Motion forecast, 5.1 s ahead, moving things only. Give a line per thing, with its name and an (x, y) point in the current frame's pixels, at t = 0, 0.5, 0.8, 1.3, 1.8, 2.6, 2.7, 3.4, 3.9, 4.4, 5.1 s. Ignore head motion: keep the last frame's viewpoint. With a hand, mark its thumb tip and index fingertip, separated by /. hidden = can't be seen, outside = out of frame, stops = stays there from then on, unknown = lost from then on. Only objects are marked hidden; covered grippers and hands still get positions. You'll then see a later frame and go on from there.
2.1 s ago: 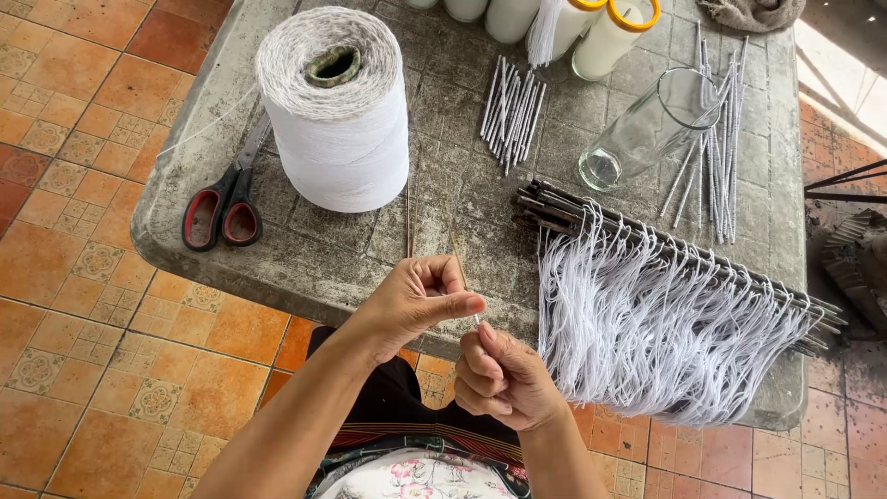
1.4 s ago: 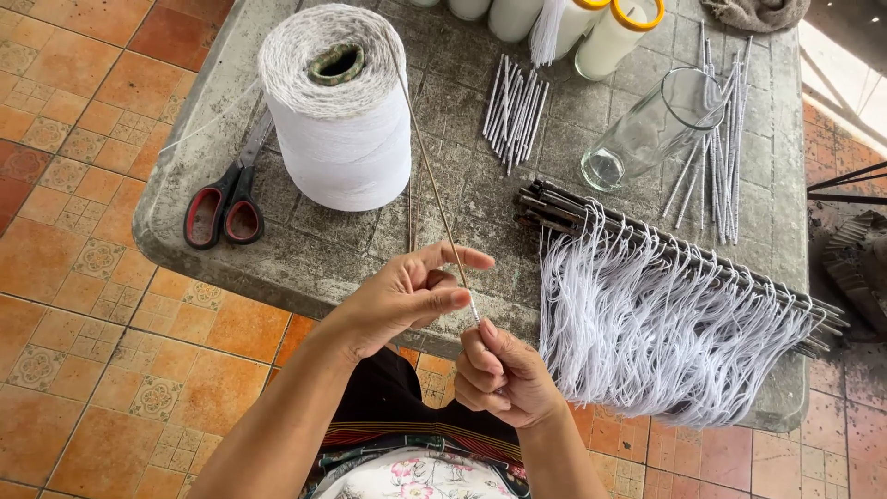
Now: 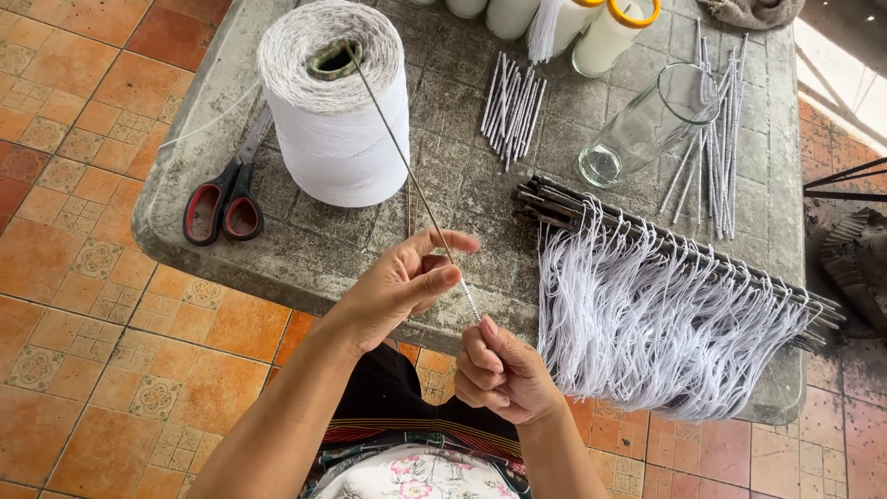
thin stick partly wrapped in white string: (438, 233) (468, 253) (471, 240) (477, 241) (458, 265) (456, 257) (449, 260) (459, 255) stops
left hand: (455, 276)/(475, 248) (483, 298)/(465, 306) (472, 289)/(484, 283) (478, 285)/(495, 286) (478, 293)/(451, 293) (466, 286)/(479, 289) (467, 287)/(441, 293) (460, 285)/(475, 255) (463, 284)/(482, 254) (465, 281)/(474, 255) (483, 287)/(462, 297)
right hand: (484, 324)/(498, 370) (468, 312)/(474, 314) (483, 309)/(470, 324) (482, 303)/(469, 319) (471, 314)/(463, 340) (477, 316)/(470, 345) (470, 318)/(467, 348) (476, 319)/(477, 350) (479, 319)/(480, 350) (477, 318)/(477, 350) (446, 311)/(463, 308)

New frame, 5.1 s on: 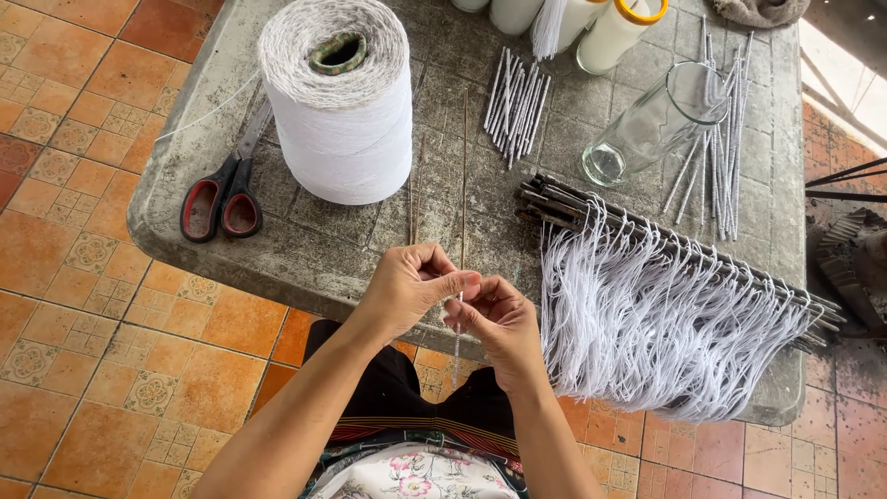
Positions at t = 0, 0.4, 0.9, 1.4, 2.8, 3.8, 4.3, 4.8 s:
thin stick partly wrapped in white string: (463, 254) (465, 256) (466, 257) (479, 263) (477, 269) (465, 282) (456, 276) (454, 281)
left hand: (485, 281)/(463, 290) (469, 273)/(475, 270) (467, 270)/(473, 267) (484, 275)/(486, 271) (474, 281)/(480, 278) (470, 277)/(470, 286) (467, 278)/(447, 287) (465, 282)/(433, 284)
right hand: (447, 305)/(463, 301) (479, 286)/(464, 301) (475, 283)/(468, 296) (488, 284)/(473, 301) (490, 284)/(471, 307) (477, 306)/(472, 334) (471, 312)/(471, 342) (469, 311)/(469, 343)

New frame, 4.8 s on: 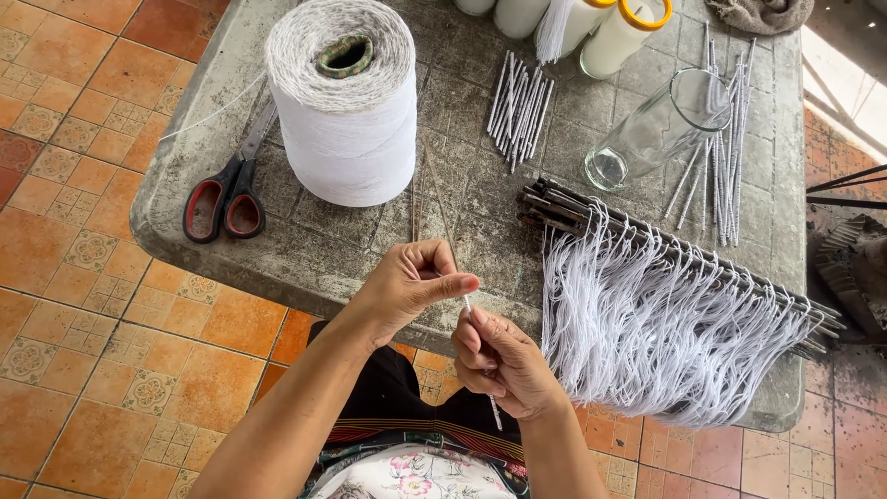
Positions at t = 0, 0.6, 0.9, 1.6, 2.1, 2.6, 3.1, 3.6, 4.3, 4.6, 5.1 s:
thin stick partly wrapped in white string: (462, 284) (468, 278) (457, 284) (459, 283) (481, 290) (478, 289) (467, 290) (471, 302) (462, 303) (454, 307) (424, 288)
strand of white string: (213, 112) (215, 115) (217, 113) (215, 114) (222, 113) (218, 107) (214, 113) (212, 106) (210, 115) (206, 117) (349, 314)
left hand: (473, 285)/(440, 287) (467, 275)/(488, 247) (468, 267)/(431, 279) (457, 271)/(471, 274) (486, 297)/(485, 296) (485, 284)/(484, 281) (485, 293)/(474, 287) (473, 288)/(474, 293) (447, 278)/(468, 272) (462, 299)/(443, 298) (304, 334)/(322, 344)
right hand: (475, 314)/(475, 346) (482, 315)/(484, 349) (474, 321)/(478, 357) (476, 326)/(481, 362) (477, 304)/(480, 312) (475, 300)/(477, 306) (478, 302)/(459, 319) (482, 310)/(469, 340) (472, 329)/(471, 360) (463, 311)/(440, 304) (432, 286)/(421, 306)

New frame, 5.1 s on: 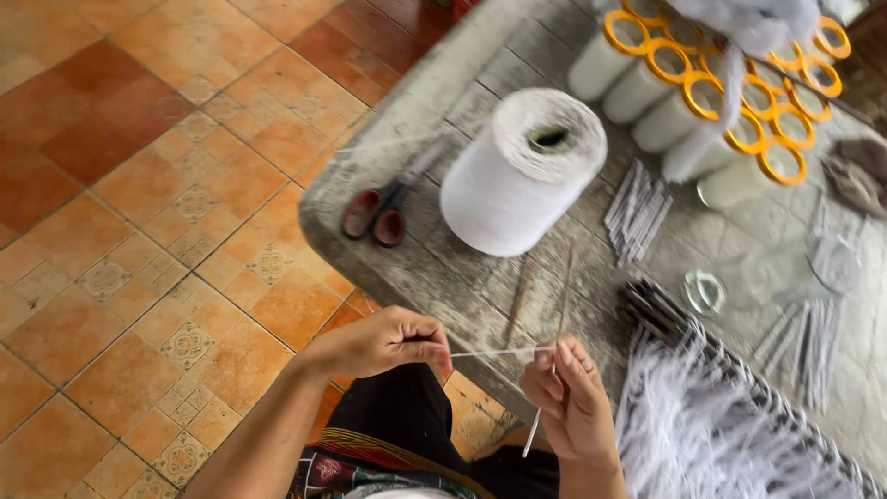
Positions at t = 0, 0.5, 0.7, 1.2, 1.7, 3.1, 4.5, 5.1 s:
thin stick partly wrapped in white string: (553, 352) (583, 352) (596, 352) (628, 352) (619, 383) (600, 376) (606, 390) (599, 390)
strand of white string: (485, 352) (326, 129) (403, 118) (492, 303) (506, 302) stops
left hand: (448, 356)/(448, 369) (260, 83)/(270, 82) (445, 214)/(463, 199) (618, 363)/(626, 355) (623, 367)/(630, 365) (613, 364)/(620, 353) (611, 364)/(622, 373) (600, 358)/(606, 357)
right hand: (560, 352)/(546, 367) (754, 341)/(712, 360) (668, 380)/(656, 397) (626, 352)/(609, 363) (619, 383)/(600, 397) (605, 378)/(588, 401) (609, 387)/(595, 418) (600, 387)/(581, 416)

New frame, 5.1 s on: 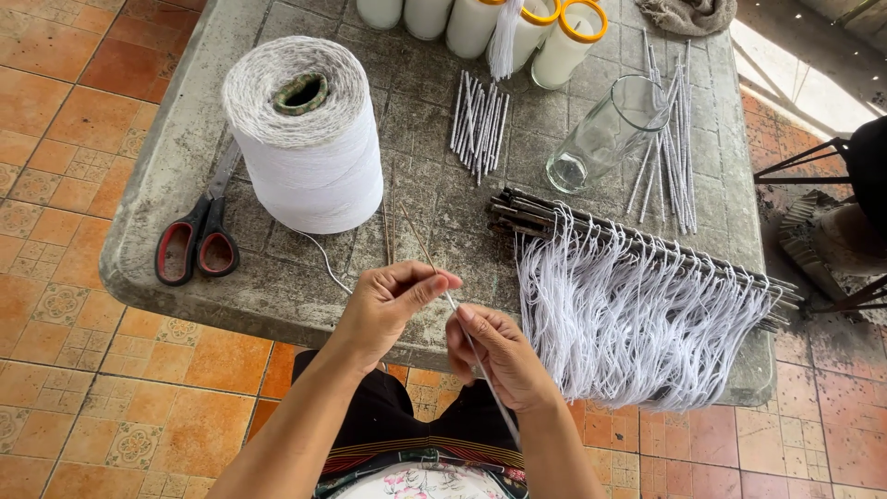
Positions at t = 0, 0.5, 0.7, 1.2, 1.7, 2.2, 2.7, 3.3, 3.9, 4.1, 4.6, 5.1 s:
thin stick partly wrapped in white string: (460, 316) (444, 296) (441, 298) (447, 313) (459, 310) (472, 324) (467, 317) (465, 332) (465, 338) (472, 344) stops
strand of white string: (334, 276) (315, 267) (319, 268) (319, 273) (327, 281) (331, 276) stops
left hand: (446, 287)/(457, 281) (411, 253)/(422, 252) (402, 257)/(416, 254) (423, 273)/(432, 272) (452, 300)/(458, 299) (455, 297)/(463, 288) (457, 291)/(463, 287) (459, 299)/(458, 306) (455, 295)/(428, 308) (453, 294)/(467, 299) (448, 292)/(430, 306) (453, 299)/(423, 307)
right hand: (461, 312)/(454, 347) (533, 380)/(533, 320) (534, 402)/(541, 342) (474, 408)/(496, 360) (454, 316)/(462, 311) (455, 311)/(458, 317) (463, 297)/(464, 308) (463, 313)/(450, 340) (456, 320)/(453, 349) (466, 318)/(460, 350) (459, 323)/(460, 355) (459, 321)/(456, 354)

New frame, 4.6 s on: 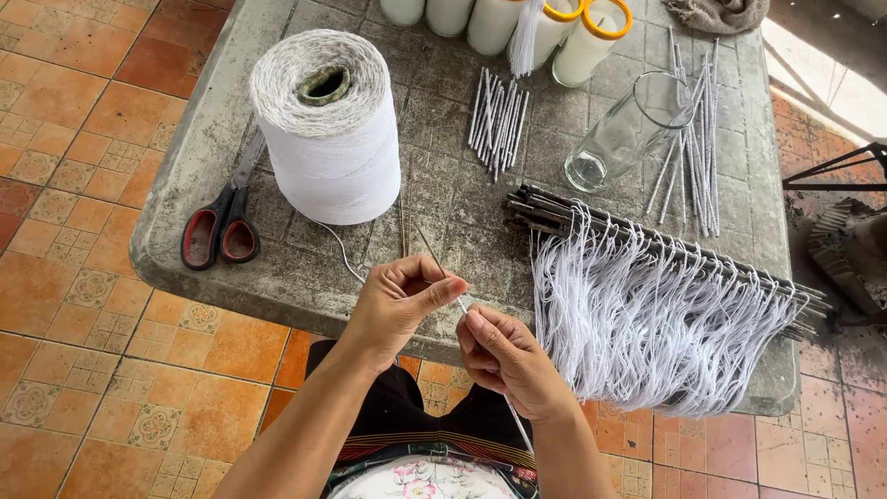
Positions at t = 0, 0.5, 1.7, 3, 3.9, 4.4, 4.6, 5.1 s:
thin stick partly wrapped in white string: (482, 342) (482, 345) (500, 339) (493, 355) (494, 362) (488, 363) (485, 361) (491, 368)
left hand: (461, 287)/(442, 300) (466, 294)/(436, 301) (457, 287)/(467, 288) (478, 288)/(481, 286) (475, 293)/(480, 288) (478, 300)/(466, 299) (448, 294)/(467, 270) (439, 292)/(460, 282)
right hand: (472, 318)/(471, 350) (471, 317)/(468, 349) (476, 303)/(467, 313) (478, 305)/(459, 324) (475, 306)/(464, 338) (468, 308)/(457, 337) (468, 313)/(460, 342) (461, 315)/(448, 331)

